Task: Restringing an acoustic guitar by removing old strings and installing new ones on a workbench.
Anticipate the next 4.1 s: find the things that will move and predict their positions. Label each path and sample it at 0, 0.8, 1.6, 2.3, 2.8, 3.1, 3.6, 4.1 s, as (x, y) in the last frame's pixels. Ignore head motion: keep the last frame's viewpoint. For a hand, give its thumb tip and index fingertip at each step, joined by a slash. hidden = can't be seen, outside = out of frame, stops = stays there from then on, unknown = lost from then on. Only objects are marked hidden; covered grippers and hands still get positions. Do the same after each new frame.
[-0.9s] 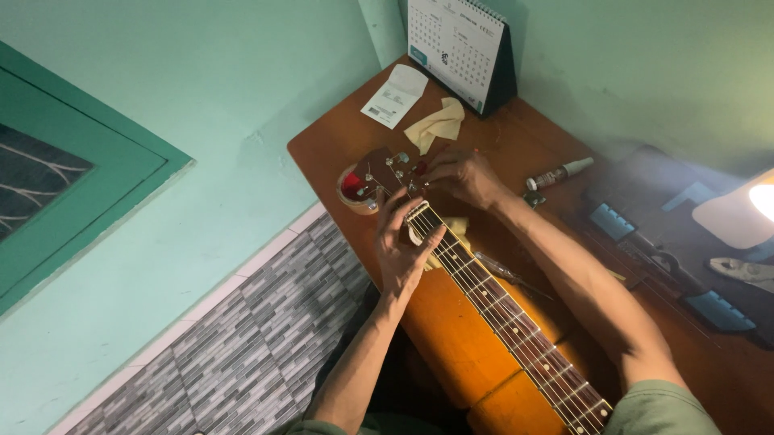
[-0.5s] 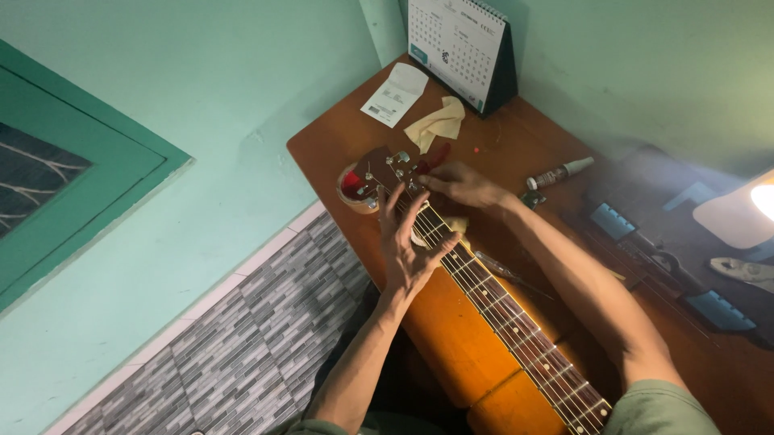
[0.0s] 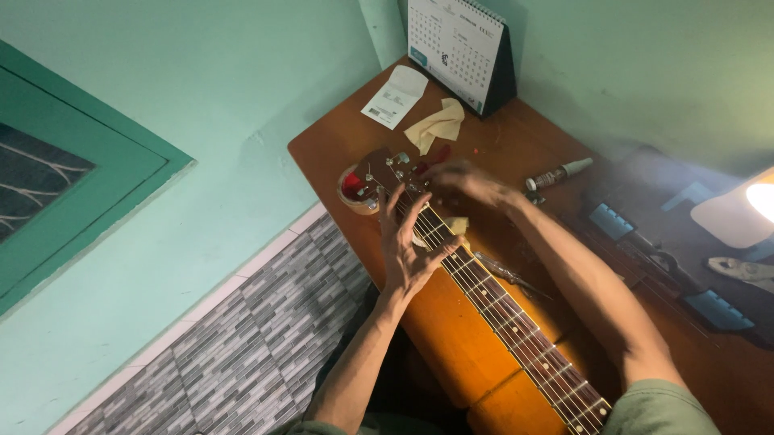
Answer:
right hand: (432, 180)/(424, 182) (425, 188)/(422, 178) (433, 191)/(425, 183) (433, 186)/(424, 179) (426, 190)/(421, 186) (432, 162)/(436, 188) (440, 187)/(421, 176) (423, 182)/(434, 195)

